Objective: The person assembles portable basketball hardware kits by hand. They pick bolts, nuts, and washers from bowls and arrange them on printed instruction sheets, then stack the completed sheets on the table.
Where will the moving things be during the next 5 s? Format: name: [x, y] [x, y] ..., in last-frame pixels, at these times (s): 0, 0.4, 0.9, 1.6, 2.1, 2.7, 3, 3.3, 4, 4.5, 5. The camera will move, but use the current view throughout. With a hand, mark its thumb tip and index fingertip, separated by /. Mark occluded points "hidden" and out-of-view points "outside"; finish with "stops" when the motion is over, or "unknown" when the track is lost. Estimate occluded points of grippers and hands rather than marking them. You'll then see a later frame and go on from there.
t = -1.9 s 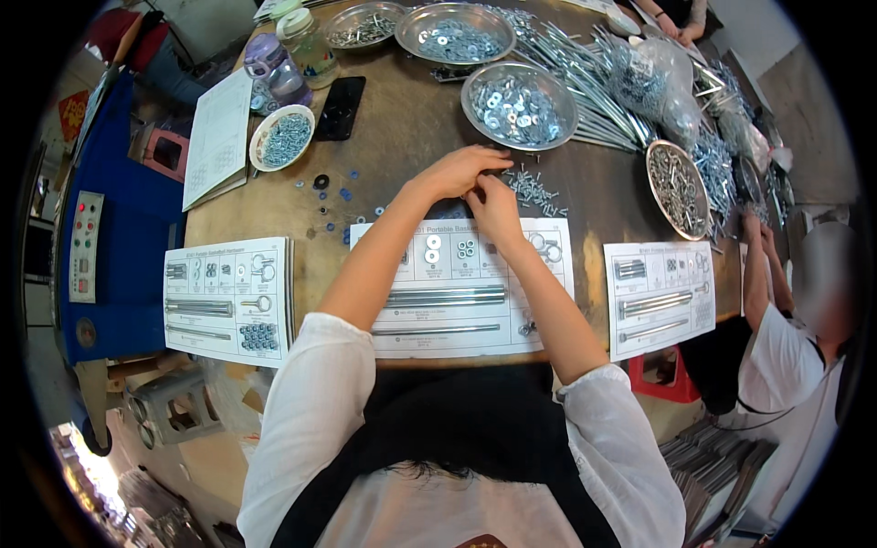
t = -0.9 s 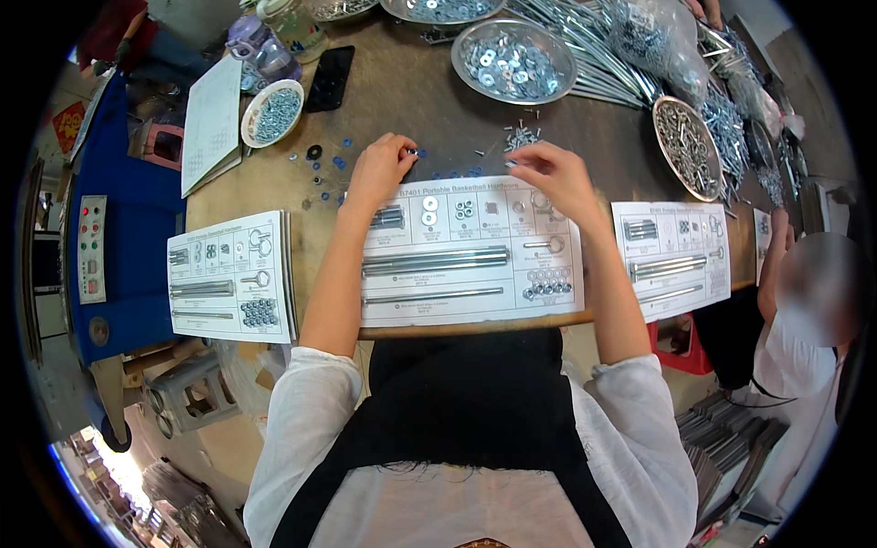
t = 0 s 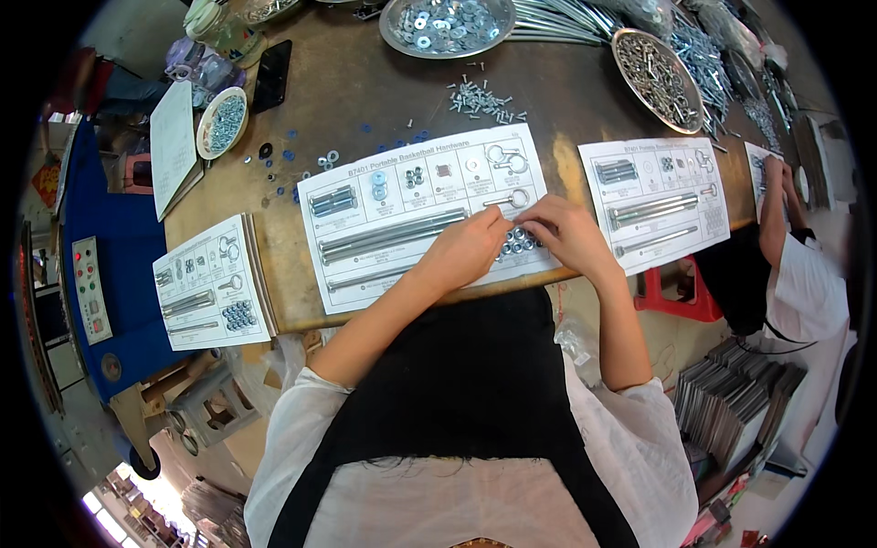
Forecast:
metal bowl of large washers: [447, 22] [447, 17] [479, 6] [480, 8] [472, 13] [455, 24] stops
small bunch of silver lock nuts: hidden hidden hidden hidden hidden [378, 111] [375, 112] [382, 111] [383, 116] [516, 166] [533, 201]
left hand: [504, 243]/[508, 227] [465, 147]/[475, 136] [365, 19]/[352, 21] [451, 14]/outside [399, 42]/[390, 24] [360, 109]/[360, 86] [346, 119]/[349, 110] [333, 130]/[336, 115] [361, 122]/[365, 109] [349, 121]/[349, 108] [358, 123]/[358, 106]
right hand: [529, 224]/[524, 213] [456, 44]/[445, 63] [524, 40]/[511, 54] [532, 44]/[523, 59] [518, 51]/[515, 62] [421, 110]/[411, 98] [381, 122]/[377, 103] [380, 118]/[381, 108] [384, 125]/[381, 111] [517, 174]/[513, 157] [536, 210]/[534, 195]

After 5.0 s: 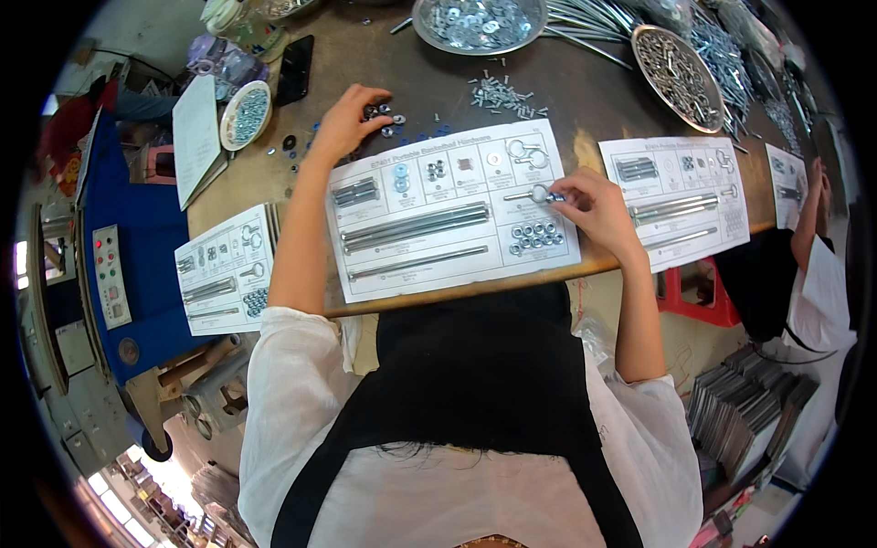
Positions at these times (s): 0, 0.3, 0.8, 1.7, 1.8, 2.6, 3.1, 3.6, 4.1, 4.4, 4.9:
small bunch of silver lock nuts: [555, 197] [561, 199] [556, 209] [549, 222] stops
small bunch of silver lock nuts: [373, 110] [382, 106] [530, 207] [527, 224] [519, 226] stops
left hand: [383, 116]/[383, 100] [388, 111]/[383, 102] [528, 217]/[528, 203] [518, 225]/[537, 209] [514, 218]/[534, 201] [489, 115]/[486, 110] [461, 147]/[456, 145] [449, 143]/[447, 142] [445, 119]/[433, 121] [470, 170]/[463, 168] [424, 157]/[418, 156]
right hand: [558, 207]/[556, 192] [561, 210]/[561, 194] [559, 219]/[556, 204] [558, 215]/[552, 210] [559, 215]/[551, 210] [547, 116]/[543, 109] [516, 112]/[515, 108] [471, 171]/[472, 166] [503, 117]/[499, 112] [506, 115]/[503, 105] [478, 177]/[472, 160]

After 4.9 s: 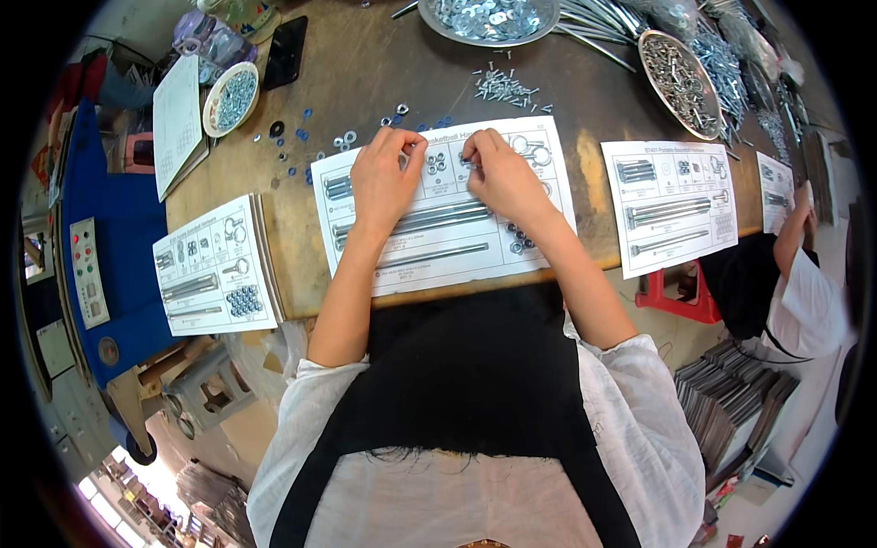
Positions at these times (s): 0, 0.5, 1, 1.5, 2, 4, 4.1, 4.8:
printed instruction sheet with hardware: [445, 207] [445, 207] [445, 202] [440, 202] [268, 244] [207, 271] stops
left hand: [423, 148]/[417, 147] [311, 230]/[308, 226] [332, 260]/[333, 256] [336, 271]/[332, 255] [201, 307]/[200, 291] [358, 124]/[344, 100] [363, 134]/[352, 107] [445, 296]/[447, 256]
right hand: [478, 171]/[473, 153] [556, 164]/[562, 142] [579, 165]/[576, 165] [591, 153]/[581, 150] [388, 171]/[384, 168] [405, 310]/[386, 316] [408, 302]/[387, 307] [418, 268]/[387, 286]

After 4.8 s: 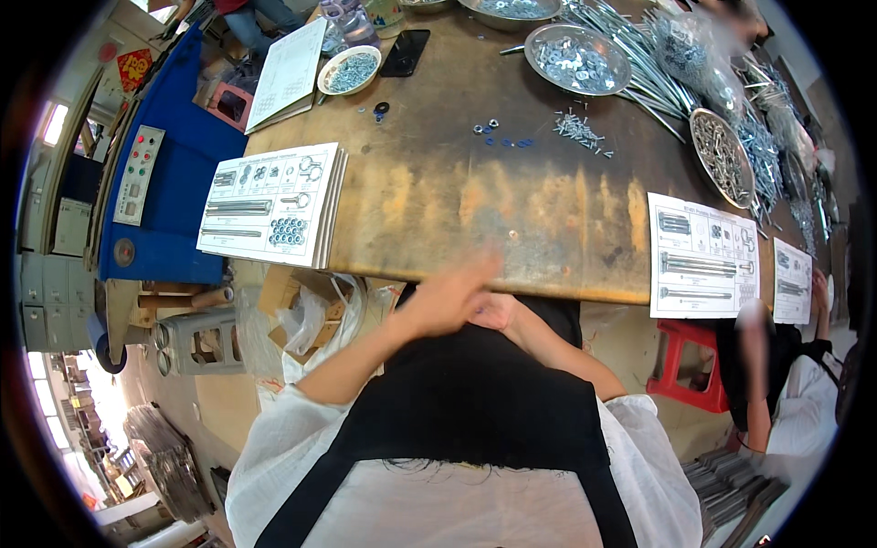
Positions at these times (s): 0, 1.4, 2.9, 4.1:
handful of small blue plastic rings: [508, 142] [489, 307] hidden hidden
left hand: [482, 297]/[495, 259] [506, 140]/[520, 119] [453, 251]/[459, 233] [461, 271]/[470, 250]
right hand: [463, 269]/[429, 278] [478, 279]/[450, 284] [587, 312]/[589, 325] [491, 244]/[483, 218]

